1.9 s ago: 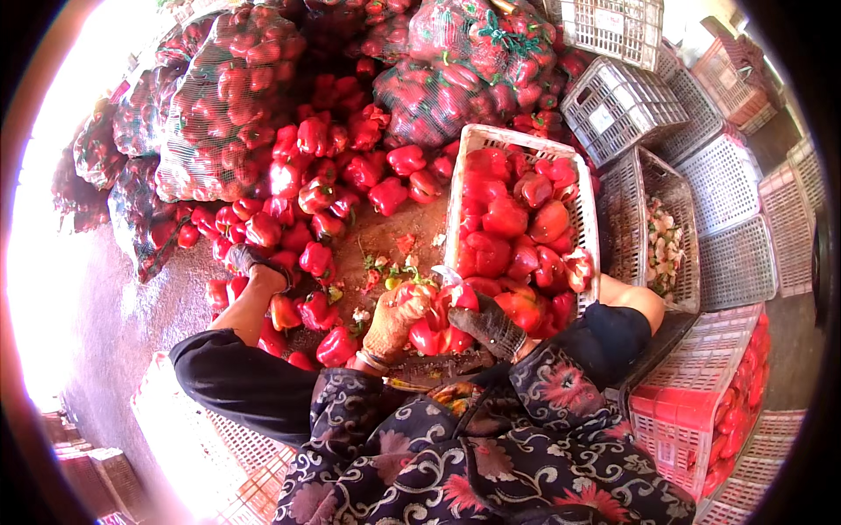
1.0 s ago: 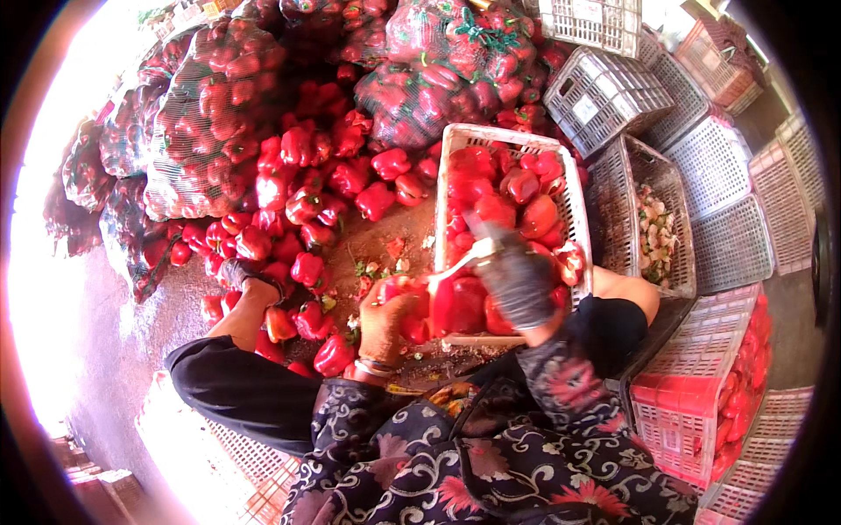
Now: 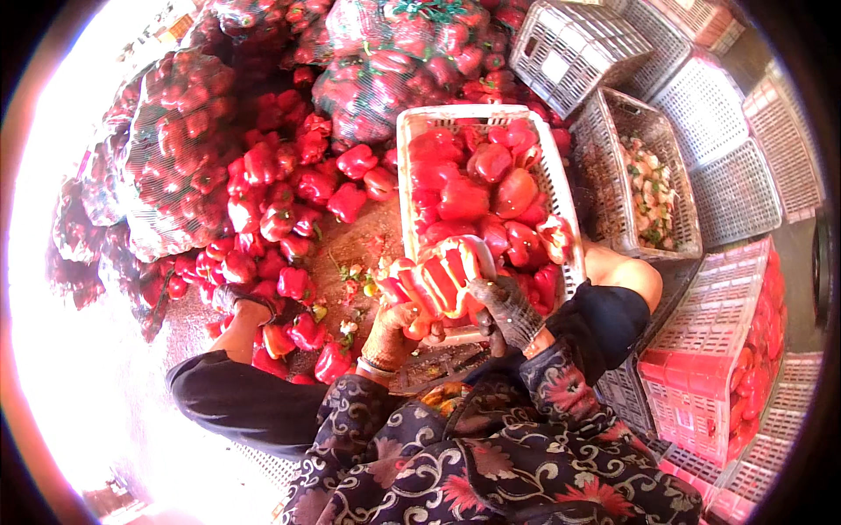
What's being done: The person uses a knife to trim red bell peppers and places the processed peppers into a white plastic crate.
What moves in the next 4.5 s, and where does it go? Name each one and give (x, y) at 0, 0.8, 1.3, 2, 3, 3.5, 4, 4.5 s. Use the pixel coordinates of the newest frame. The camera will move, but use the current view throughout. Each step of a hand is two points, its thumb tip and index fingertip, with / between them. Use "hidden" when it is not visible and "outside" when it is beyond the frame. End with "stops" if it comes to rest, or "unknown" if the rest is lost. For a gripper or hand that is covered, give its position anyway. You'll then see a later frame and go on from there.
curved knife: (484, 259) (523, 219) (476, 246) (486, 258) (387, 269) (340, 294) (370, 287) (397, 280)
orange-red bell pepper: hidden hidden (358, 370) (383, 397) (331, 278) (301, 299) (276, 302) (390, 330)
left hand: (414, 307)/(426, 308) (421, 302)/(430, 299) (331, 281)/(329, 270) (366, 379)/(375, 377) (336, 315)/(299, 271) (317, 318)/(272, 284) (273, 321)/(251, 292) (373, 342)/(375, 294)
right hand: (472, 284)/(475, 304) (509, 236)/(506, 231) (473, 259)/(480, 272) (472, 264)/(481, 276) (361, 308)/(373, 261) (351, 317)/(354, 308) (386, 323)/(389, 312) (398, 333)/(384, 300)

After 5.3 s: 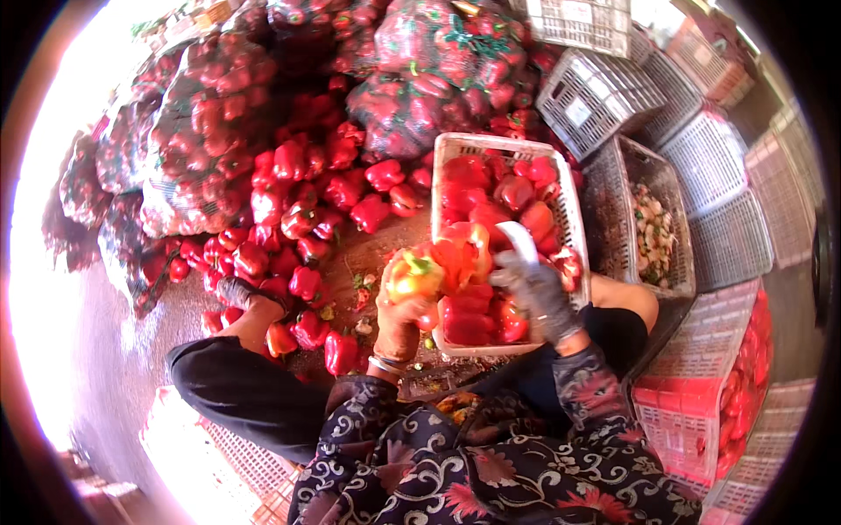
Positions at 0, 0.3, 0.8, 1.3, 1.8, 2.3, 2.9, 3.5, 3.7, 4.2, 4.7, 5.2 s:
curved knife: (520, 244) (485, 269) (462, 290) (537, 263) (530, 307) (651, 255) (552, 268) (550, 282) (550, 277) (516, 277) (448, 291) (409, 279)
orange-red bell pepper: (438, 269) (460, 294) (467, 304) (466, 302) (477, 290) (503, 287) (523, 310) (517, 312) (516, 312) (509, 318) stops
red bell pepper: (340, 352) (340, 352) (340, 352) (340, 352) (340, 352) (340, 352) (340, 352) (340, 352) (340, 352) (339, 347) (369, 296) (391, 269)
left hand: (427, 306)/(418, 265) (472, 318)/(431, 263) (452, 314)/(462, 299) (419, 287)/(465, 297) (420, 279)/(464, 286) (482, 268)/(486, 265) (534, 324)/(538, 309) (527, 321)/(524, 318) (530, 321)/(527, 316) (355, 351)/(323, 349) (369, 298)/(358, 287) (411, 288)/(356, 253)
right hand: (500, 273)/(500, 241) (464, 299)/(470, 275) (461, 334)/(452, 323) (521, 296)/(522, 279) (525, 294)/(523, 284) (621, 273)/(647, 251) (547, 276)/(546, 284) (543, 286)/(546, 290) (541, 280)/(546, 289) (509, 286)/(501, 299) (438, 300)/(438, 302) (412, 304)/(416, 300)

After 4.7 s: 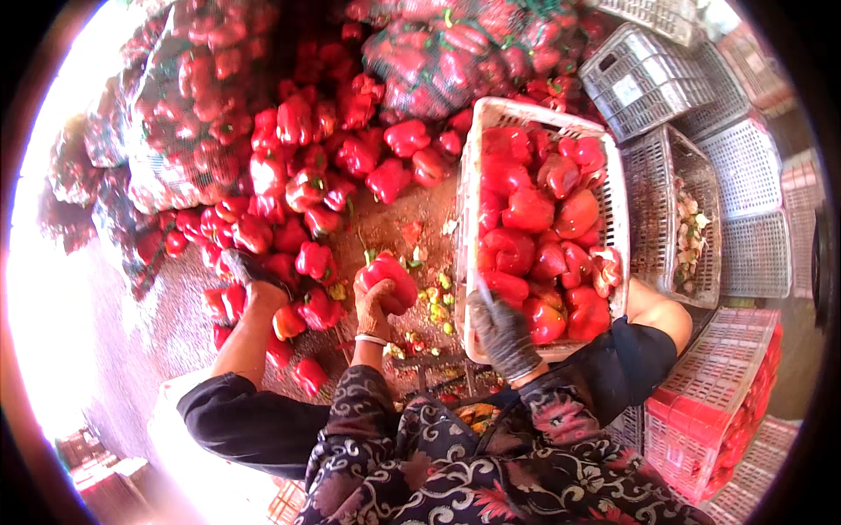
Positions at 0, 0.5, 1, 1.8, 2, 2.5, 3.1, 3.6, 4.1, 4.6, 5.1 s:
curved knife: (485, 294) (447, 290) (473, 295) (510, 302) (520, 284) (473, 283) (521, 292) (557, 299) (551, 310) (573, 253) (587, 211)
red bell pepper: (389, 283) (429, 283) (392, 298) (485, 355) (488, 340) (463, 336) (451, 332) (486, 295) (413, 288) (492, 311) (566, 229)
left hand: (388, 285)/(375, 268) (451, 303)/(381, 251) (389, 300)/(348, 253) (436, 344)/(462, 314) (437, 330)/(459, 295) (464, 335)/(435, 300) (419, 347)/(434, 294) (439, 317)/(450, 270) (374, 314)/(387, 270) (434, 331)/(452, 290) (569, 237)/(527, 190)
right hand: (474, 305)/(472, 304) (450, 320)/(453, 312) (461, 343)/(472, 324) (523, 362)/(499, 338) (528, 342)/(505, 307) (459, 334)/(450, 333) (468, 371)/(466, 332) (529, 339)/(545, 308) (566, 317)/(561, 300) (520, 315)/(511, 321) (634, 225)/(661, 208)

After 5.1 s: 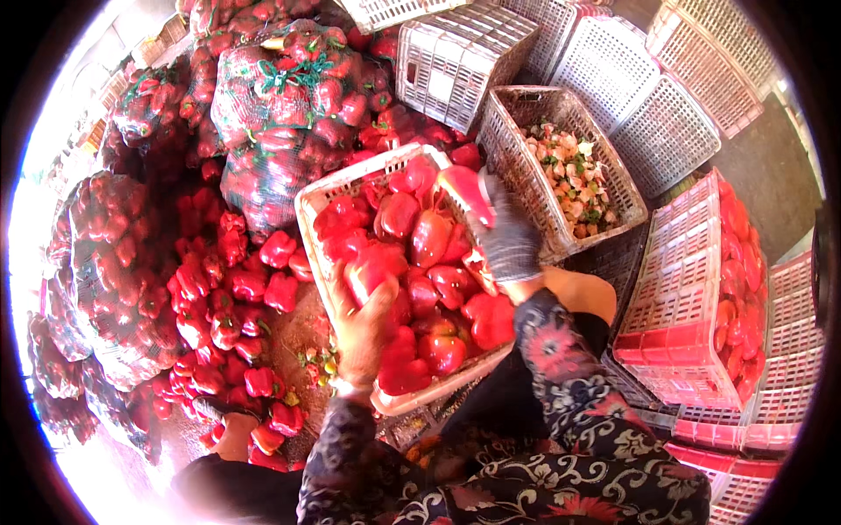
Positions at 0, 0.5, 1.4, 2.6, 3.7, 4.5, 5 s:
curved knife: (426, 234) (432, 196) (439, 196) (289, 338) (357, 354) (401, 316) (328, 395)
red bell pepper: (376, 278) (433, 267) hidden hidden hidden hidden hidden
red bell pepper: (281, 291) (281, 291) (281, 291) (260, 364) (337, 401) (336, 391) (316, 434)
left hand: (384, 283)/(341, 261) (452, 269)/(432, 249) (290, 301)/(291, 299) (298, 379)/(245, 350) (371, 429)/(309, 373) (347, 421)/(318, 377) (363, 426)/(289, 410)
right hand: (469, 218)/(487, 184) (428, 201)/(437, 205) (439, 203)/(448, 206) (303, 355)/(305, 346) (360, 411)/(349, 351) (384, 357)/(388, 325) (321, 416)/(324, 417)

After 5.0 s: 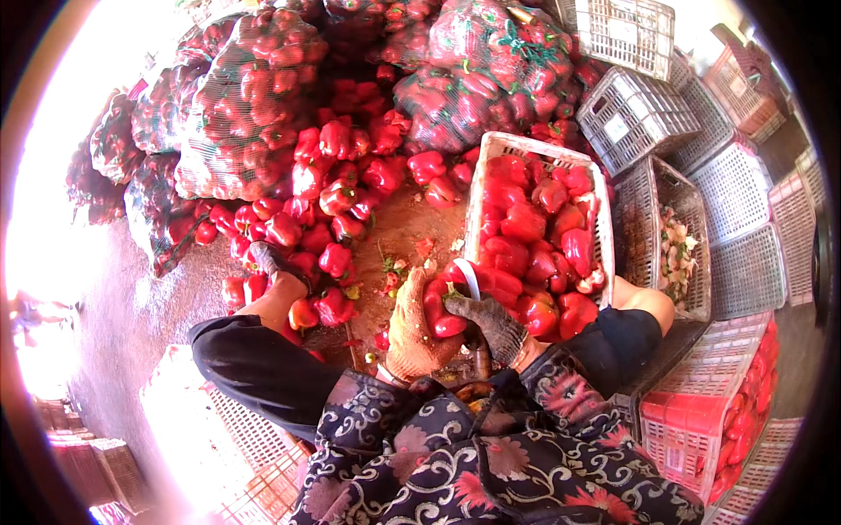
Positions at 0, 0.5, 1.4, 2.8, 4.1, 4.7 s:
curved knife: (469, 278) (443, 291) (682, 210) (566, 171) hidden (418, 240)
red bell pepper: (447, 302) (433, 311) (422, 285) (520, 166) hidden (528, 164)
red bell pepper with greenish patch: (338, 197) (338, 197) (338, 197) (338, 197) (357, 211) (388, 234)
left hand: (463, 329)/(424, 271) (414, 319)/(429, 290) (382, 290)/(431, 276) (530, 184)/(538, 163) (349, 210)/(350, 203) (408, 249)/(360, 219)
right hand: (451, 293)/(444, 298) (425, 323)/(426, 302) (663, 212)/(681, 200) (554, 174)/(557, 174) (589, 161)/(588, 165) (422, 262)/(432, 269)

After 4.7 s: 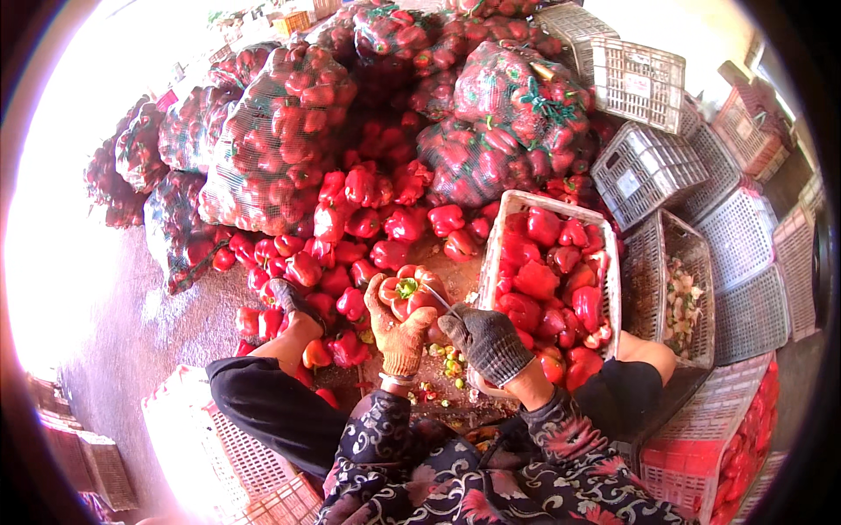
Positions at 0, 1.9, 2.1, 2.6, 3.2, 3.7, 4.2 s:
curved knife: (440, 301) (632, 255) (626, 248) (563, 263) (545, 281) (516, 309) (474, 379)
red bell pepper: (445, 219) (448, 228) (445, 234) (448, 275) (451, 291) (456, 321) (462, 334)
red bell pepper: (461, 244) (461, 244) (461, 244) (453, 292) (461, 285) (469, 279) (469, 279)
left hand: (431, 309)/(386, 275) (437, 212)/(421, 233) (434, 218)/(430, 230) (429, 280)/(430, 280) (465, 306)/(447, 280) (473, 350)/(428, 292) (453, 334)/(427, 302)
right hand: (444, 322)/(451, 328) (621, 264)/(615, 267) (614, 260)/(610, 261) (552, 276)/(551, 279) (461, 313)/(454, 289) (499, 344)/(500, 329) (477, 394)/(468, 377)

